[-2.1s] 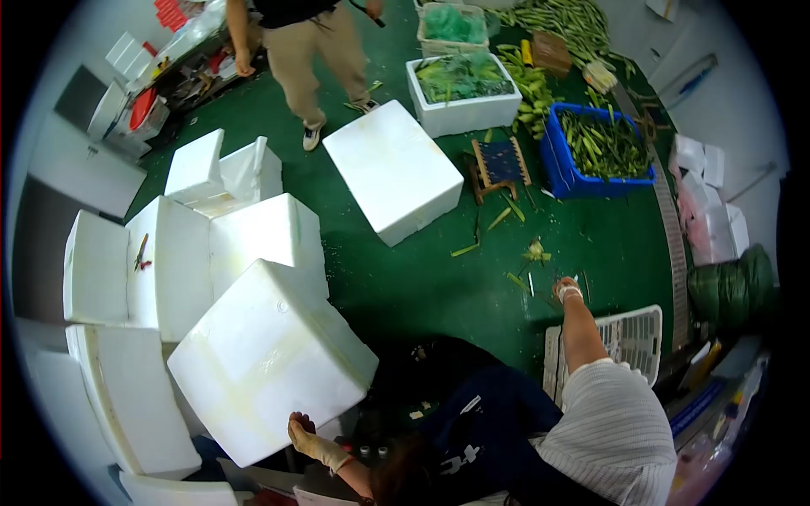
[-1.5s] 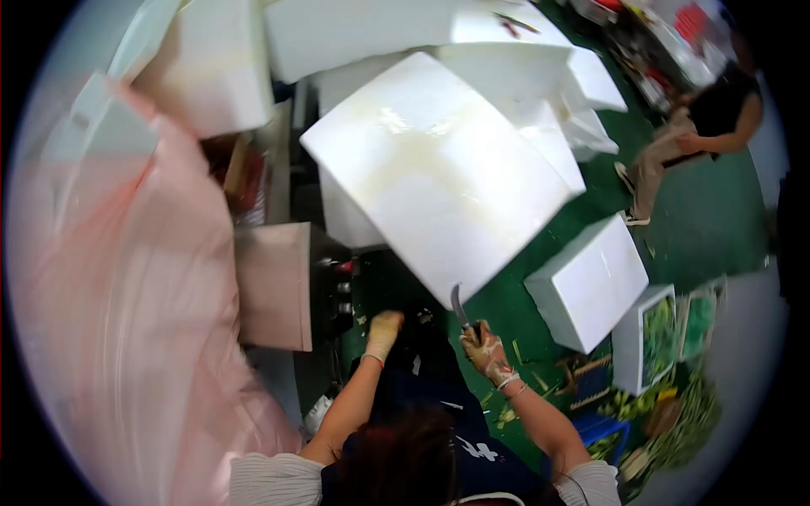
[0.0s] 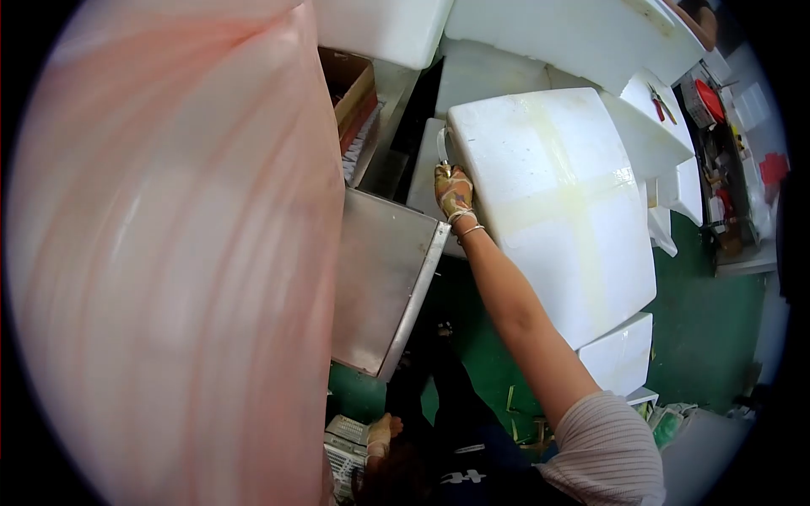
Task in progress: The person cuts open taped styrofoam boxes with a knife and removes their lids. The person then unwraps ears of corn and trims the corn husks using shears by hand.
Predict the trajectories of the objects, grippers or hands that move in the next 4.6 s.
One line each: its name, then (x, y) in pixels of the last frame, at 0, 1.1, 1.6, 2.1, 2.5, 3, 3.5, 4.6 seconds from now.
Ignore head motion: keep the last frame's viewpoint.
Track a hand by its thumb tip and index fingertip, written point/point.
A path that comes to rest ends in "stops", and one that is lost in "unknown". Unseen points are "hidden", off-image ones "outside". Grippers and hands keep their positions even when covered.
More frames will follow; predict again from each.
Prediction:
curved knife: (443, 152) (496, 318) (466, 305) (479, 252) (493, 292) (546, 415) (598, 347) (469, 122)
white styrofoam lid with yellowish tape: (557, 209) (557, 209) (557, 209) (557, 209) (557, 209) (557, 209) (557, 209) outside
left hand: (387, 412)/(395, 420) (377, 409)/(382, 417) (371, 430)/(378, 438) (374, 446)/(382, 451) (373, 450)/(381, 453) (379, 443)/(385, 448) (510, 390)/(505, 373) outside
right hand: (439, 164)/(446, 172) (487, 340)/(491, 345) (460, 327)/(460, 331) (474, 272)/(477, 276) (489, 314)/(490, 315) (534, 416)/(532, 415) (594, 347)/(587, 344) (483, 133)/(479, 131)

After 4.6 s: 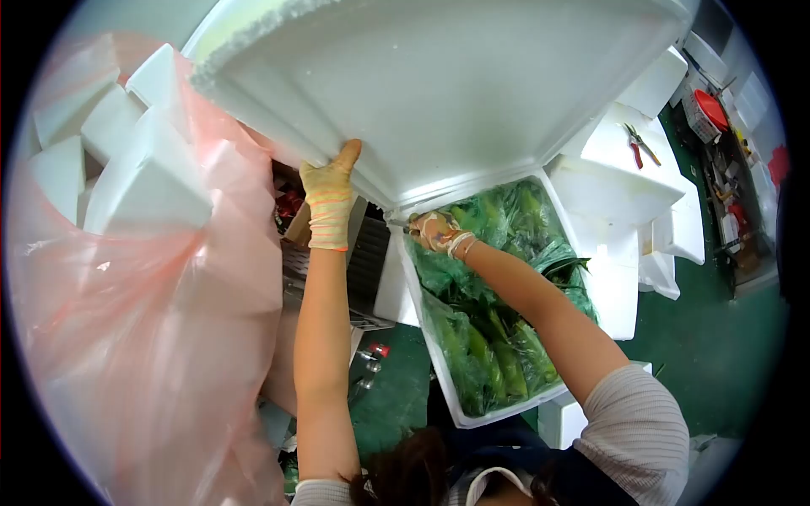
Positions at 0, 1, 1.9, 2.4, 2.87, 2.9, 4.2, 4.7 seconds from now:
curved knife: (402, 226) (466, 198) (623, 328) (655, 271) (660, 264) (672, 263) (561, 487) (606, 473)
white styrofoam lid with yellowish tape: (437, 82) (460, 77) hidden outside outside outside hidden hidden
right hand: (414, 236)/(415, 232) (494, 187)/(493, 182) (628, 340)/(631, 345) (650, 297)/(642, 296) (664, 293)/(651, 293) (673, 290)/(659, 292) (561, 489)/(553, 490) (600, 476)/(599, 476)

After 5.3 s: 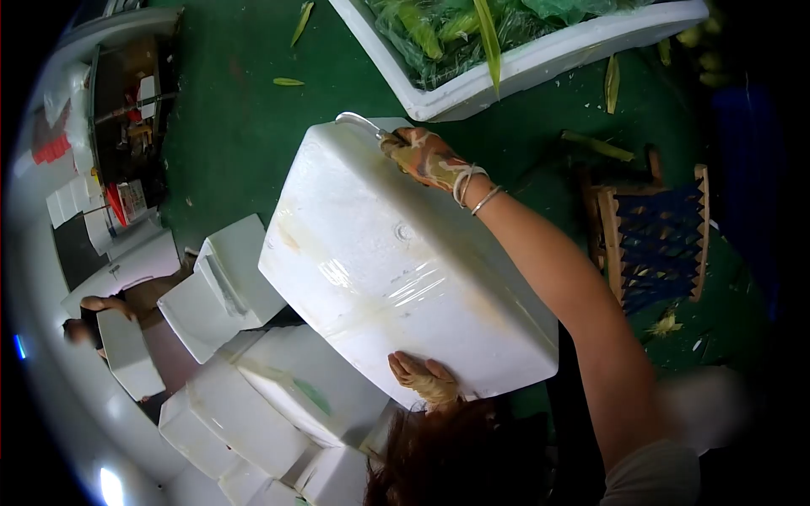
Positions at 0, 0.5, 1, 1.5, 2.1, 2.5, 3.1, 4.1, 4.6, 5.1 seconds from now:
curved knife: (371, 126) (523, 273) (565, 342) (555, 354) (427, 402) (551, 469) hidden outside stops
left hand: (428, 359)/(396, 355) (426, 363)/(400, 359) (418, 401)/(404, 394) (438, 435)/(427, 428) (409, 474)/(400, 466) outside outside outside outside outside
right hand: (385, 147)/(394, 149) (545, 302)/(536, 283) (571, 361)/(572, 351) (543, 373)/(548, 364) (424, 417)/(432, 410) (587, 469)/(584, 468) unknown

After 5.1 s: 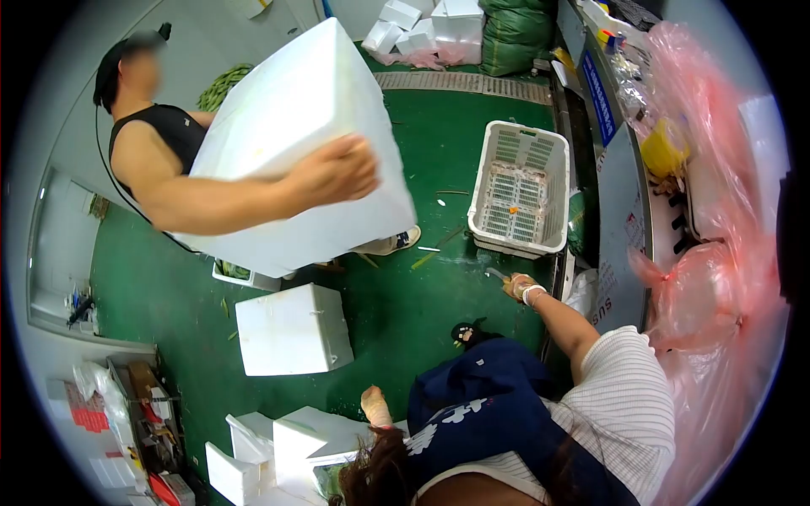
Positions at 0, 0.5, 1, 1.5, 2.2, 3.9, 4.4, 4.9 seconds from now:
curved knife: (499, 275) (515, 287) (440, 249) (480, 268) (485, 266) (433, 255) (350, 364) (395, 384)
left hand: (375, 388)/(382, 394) (384, 372)/(386, 374) (390, 375)/(394, 375) (398, 391)/(400, 395) (405, 378)/(408, 382) (412, 398)/(417, 398) (419, 406)/(423, 405) (401, 441)/(401, 438)
right hand: (505, 286)/(510, 287) (517, 299)/(523, 299) (451, 263)/(457, 257) (488, 271)/(495, 273) (493, 276)/(503, 272) (444, 262)/(445, 260) (368, 355)/(369, 346) (404, 378)/(403, 368)

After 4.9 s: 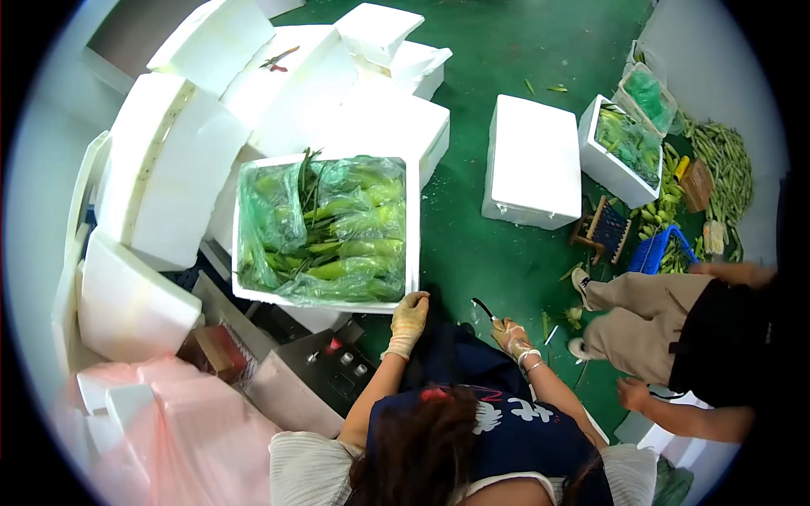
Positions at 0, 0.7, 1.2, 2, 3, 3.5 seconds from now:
curved knife: (487, 311) (514, 350) (567, 360) (597, 213) (486, 126) (496, 111)
left hand: (425, 299)/(425, 296) (481, 327)/(480, 326) (546, 348)/(539, 346) (516, 221)/(512, 228) (491, 194)/(489, 199) (482, 196)/(482, 200)
right hand: (493, 328)/(500, 325) (520, 363)/(521, 357) (562, 370)/(561, 373) (590, 219)/(588, 223) (485, 133)/(485, 135) (487, 121)/(491, 123)

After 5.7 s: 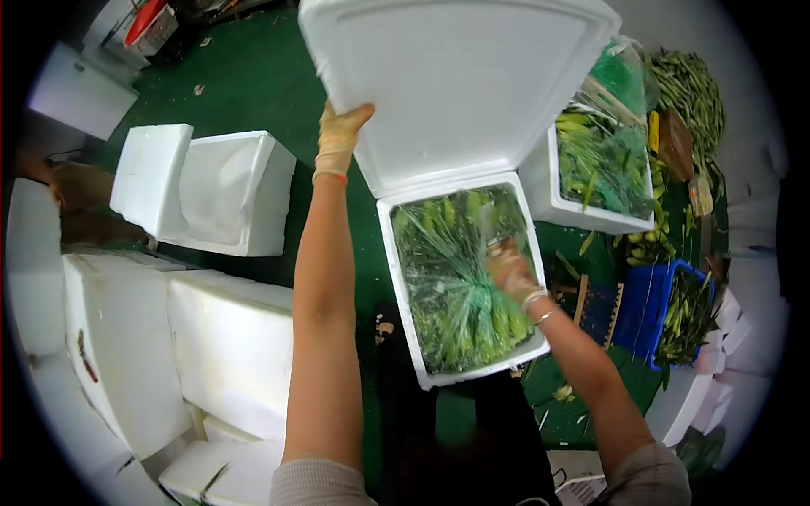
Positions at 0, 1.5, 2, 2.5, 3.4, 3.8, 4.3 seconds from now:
curved knife: (489, 231) hidden outside outside outside outside outside
white styrofoam lid with clear tape: (449, 89) outside hidden hidden hidden hidden hidden
right hand: (485, 253)/(494, 252) (595, 458)/(604, 414) outside outside outside outside outside

